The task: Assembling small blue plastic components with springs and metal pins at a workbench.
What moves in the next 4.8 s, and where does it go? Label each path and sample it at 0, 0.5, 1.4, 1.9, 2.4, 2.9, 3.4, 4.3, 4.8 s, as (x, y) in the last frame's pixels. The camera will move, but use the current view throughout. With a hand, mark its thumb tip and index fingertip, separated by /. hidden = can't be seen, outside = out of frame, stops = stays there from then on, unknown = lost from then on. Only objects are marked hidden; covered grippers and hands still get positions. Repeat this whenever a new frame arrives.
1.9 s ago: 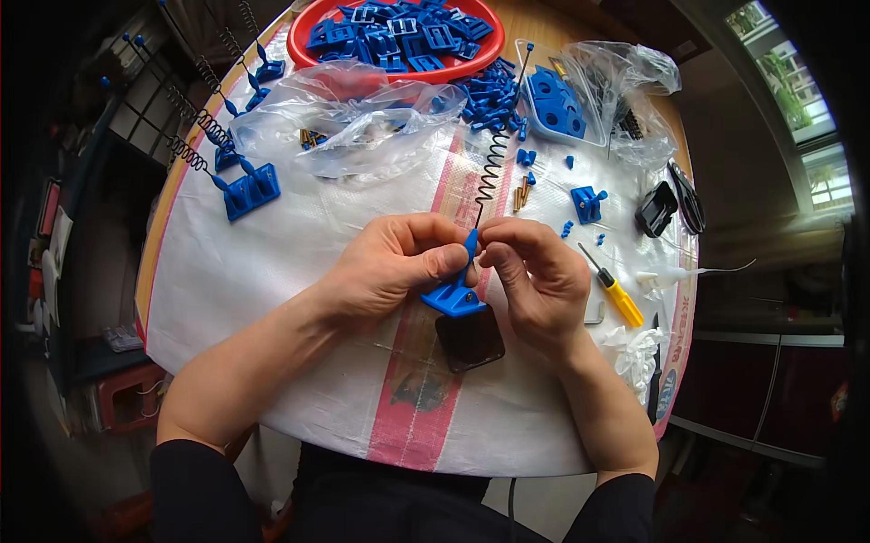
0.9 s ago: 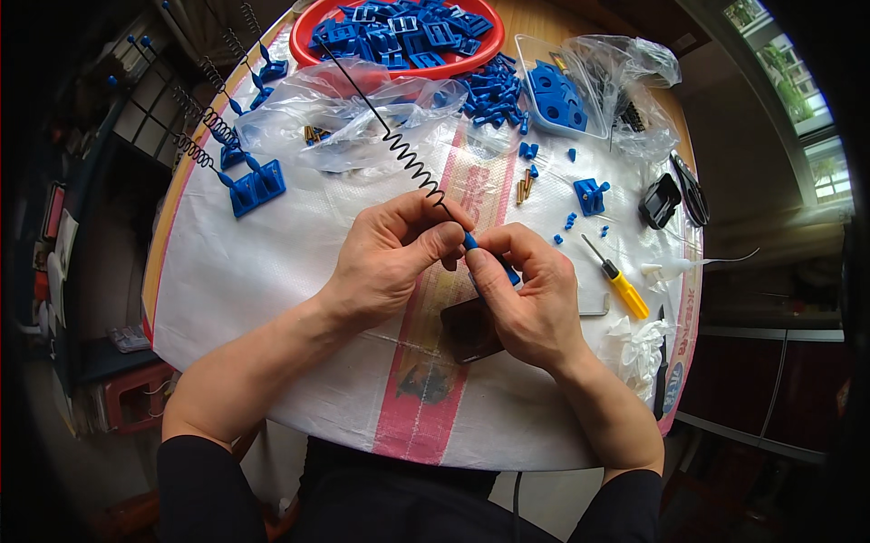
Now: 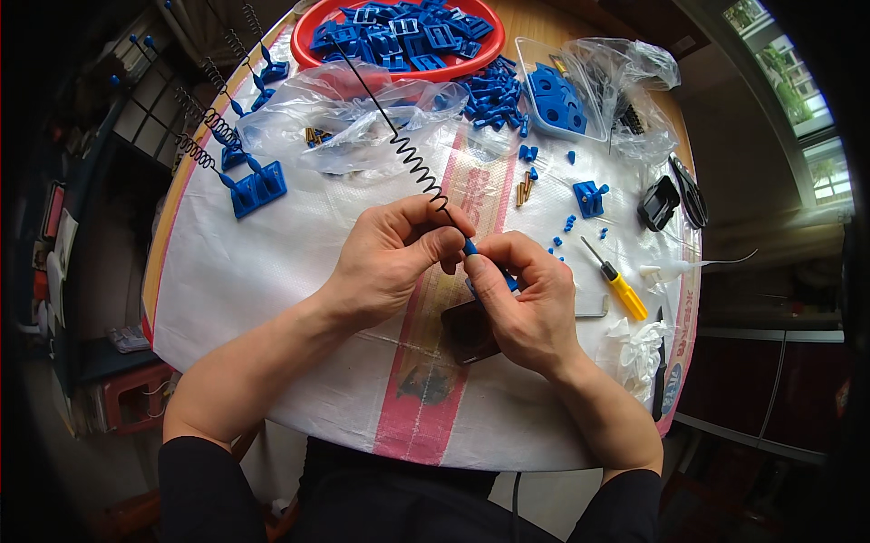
blue plastic mount with black coiled spring rod: (469, 246) (468, 240) (467, 240) (469, 240) (463, 246) (467, 248) (478, 235) (426, 198) (451, 201)
left hand: (462, 239)/(470, 232) (453, 225)/(464, 217) (444, 218)/(460, 213) (446, 215)/(465, 195) (412, 185)/(440, 176) (418, 195)/(448, 183) (468, 242)/(482, 233) (407, 182)/(435, 182) (438, 191)/(469, 189)
right hand: (474, 262)/(472, 260) (473, 262)/(473, 261) (474, 262)/(470, 261) (475, 262)/(472, 260) (472, 267)/(470, 267) (473, 265)/(469, 264) (483, 255)/(469, 264) (485, 240)/(494, 206) (698, 324)/(699, 319)

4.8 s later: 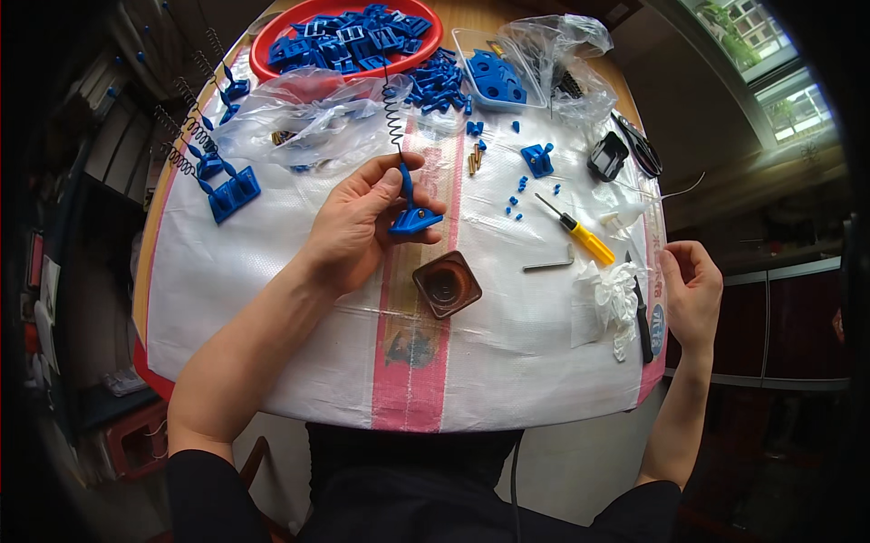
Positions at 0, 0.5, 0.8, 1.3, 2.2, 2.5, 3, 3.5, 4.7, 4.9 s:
blue plastic mount with black coiled spring rod: (405, 175) (412, 169) (409, 176) (414, 186) (428, 206) stops
black-handled knife: (639, 305) (639, 305) (658, 309) (504, 168) (447, 197) (444, 197) stops
left hand: (393, 167)/(420, 163) (402, 170)/(430, 161) (402, 178)/(427, 170) (408, 188)/(433, 184) (426, 208)/(442, 208) (426, 209)/(442, 213) stops
right hand: (663, 253)/(664, 250) (643, 306)/(651, 292) (659, 317)/(662, 314) (516, 159)/(500, 171) (447, 204)/(433, 200) (446, 205)/(431, 204) stops

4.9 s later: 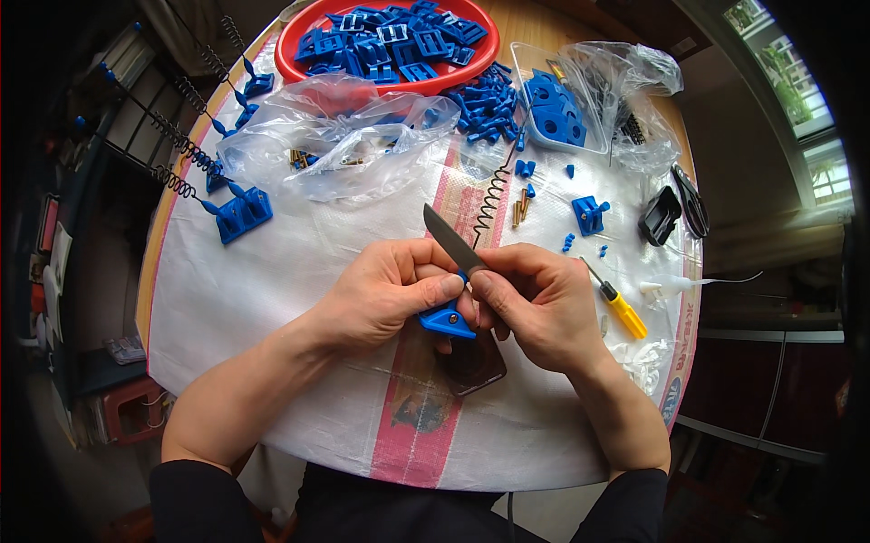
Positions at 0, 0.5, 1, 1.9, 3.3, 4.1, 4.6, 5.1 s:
black-handled knife: (478, 271) (480, 271) (486, 271) (483, 270) (482, 269) (496, 264) (524, 253) (532, 262)
right hand: (480, 278)/(470, 268) (480, 280)/(470, 267) (484, 272)/(471, 267) (479, 279)/(472, 267) (480, 277)/(470, 267) (495, 263)/(482, 257) (509, 258)/(507, 240) (497, 261)/(495, 256)

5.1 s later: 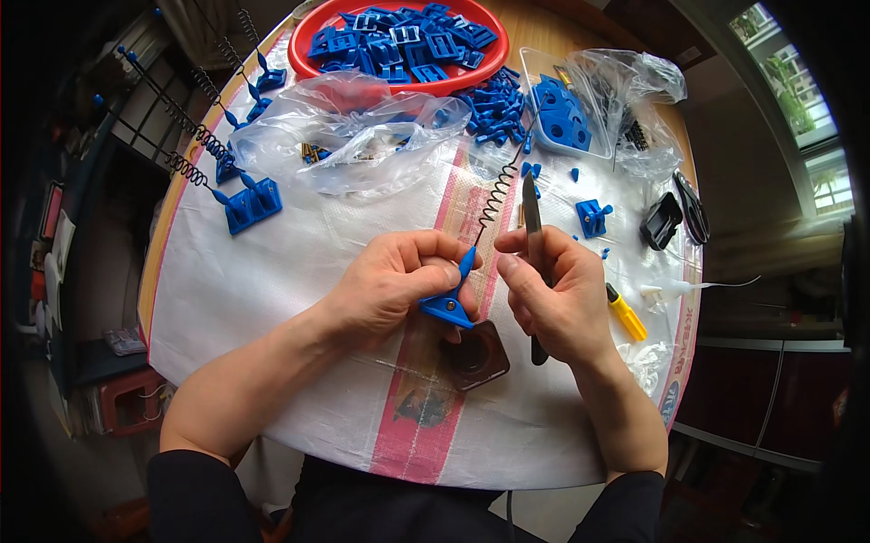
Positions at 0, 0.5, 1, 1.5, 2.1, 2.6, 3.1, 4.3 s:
black-handled knife: (536, 261) (524, 272) (521, 273) (518, 272) (519, 270) (518, 272) (521, 272) (677, 379)
left hand: (458, 267)/(478, 262) (466, 278)/(481, 272) (468, 280)/(480, 276) stops
right hand: (502, 258)/(500, 254) (485, 270)/(489, 267) (485, 269)/(496, 274) (483, 271)/(495, 269) (483, 271)/(495, 273) (482, 273)/(494, 270) (481, 273)/(494, 272) (686, 347)/(682, 334)

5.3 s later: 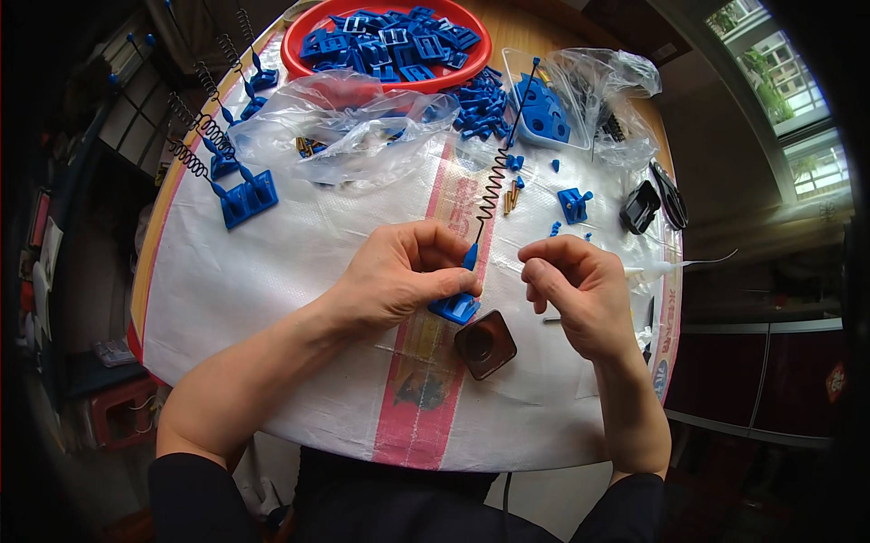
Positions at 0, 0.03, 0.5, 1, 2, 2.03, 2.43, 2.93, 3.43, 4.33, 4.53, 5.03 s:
blue plastic mount with black coiled spring rod: (472, 255) (470, 255) (470, 260) (469, 261) (469, 260) (470, 260) (478, 252) (476, 253) (476, 251) (472, 247) (466, 243) (440, 227)
left hand: (474, 279)/(472, 260) (474, 280)/(473, 261) (471, 278)/(476, 276) (471, 279)/(470, 274) (471, 284)/(467, 256) (470, 280)/(468, 254) (463, 264)/(470, 249) (463, 267)/(469, 254) (463, 264)/(468, 257) (465, 265)/(467, 242) (465, 259)/(470, 236) (427, 209)/(440, 219)
right hand: (530, 264)/(519, 257) (518, 261)/(508, 254) (479, 263)/(475, 259) (478, 266)/(472, 260) (477, 256)/(475, 261) (479, 255)/(476, 259) (486, 254)/(478, 251) (480, 260)/(478, 255) (481, 258)/(479, 255) (485, 243)/(471, 244) (488, 237)/(473, 236) (454, 284)/(464, 243)

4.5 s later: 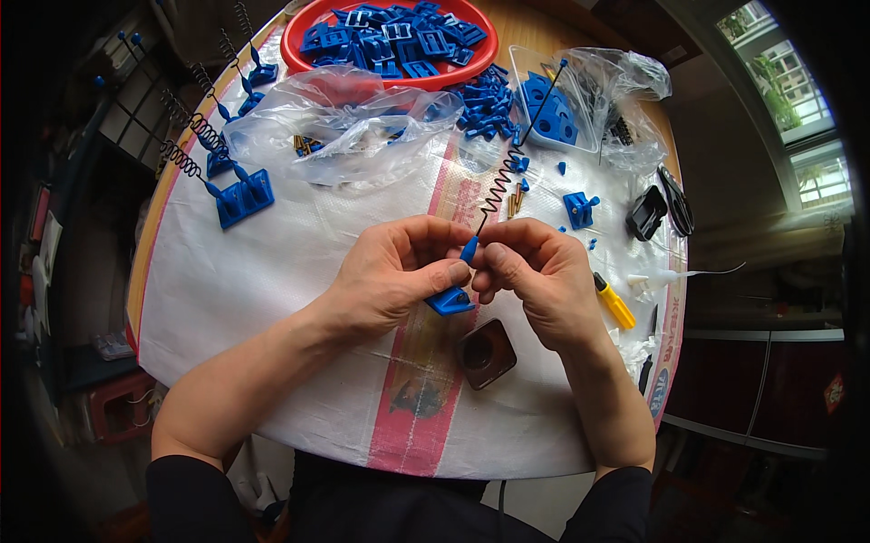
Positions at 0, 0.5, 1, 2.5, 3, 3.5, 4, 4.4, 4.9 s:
blue plastic mount with black coiled spring rod: (469, 248) (442, 231) (433, 220) (437, 220) (440, 223) (442, 223) (445, 224) (375, 184) (224, 241)
left hand: (467, 266)/(473, 241) (429, 212)/(443, 222) (410, 196)/(435, 197) (422, 225)/(443, 204) (432, 237)/(449, 212) (422, 228)/(449, 215) (429, 225)/(455, 214) (373, 193)/(391, 169) (215, 243)/(222, 226)
right hand: (492, 242)/(477, 240) (456, 291)/(466, 248) (469, 284)/(471, 246) (459, 282)/(501, 224) (466, 276)/(506, 233) (459, 300)/(484, 272) (470, 313)/(457, 288) (468, 280)/(505, 223) (495, 244)/(521, 201)

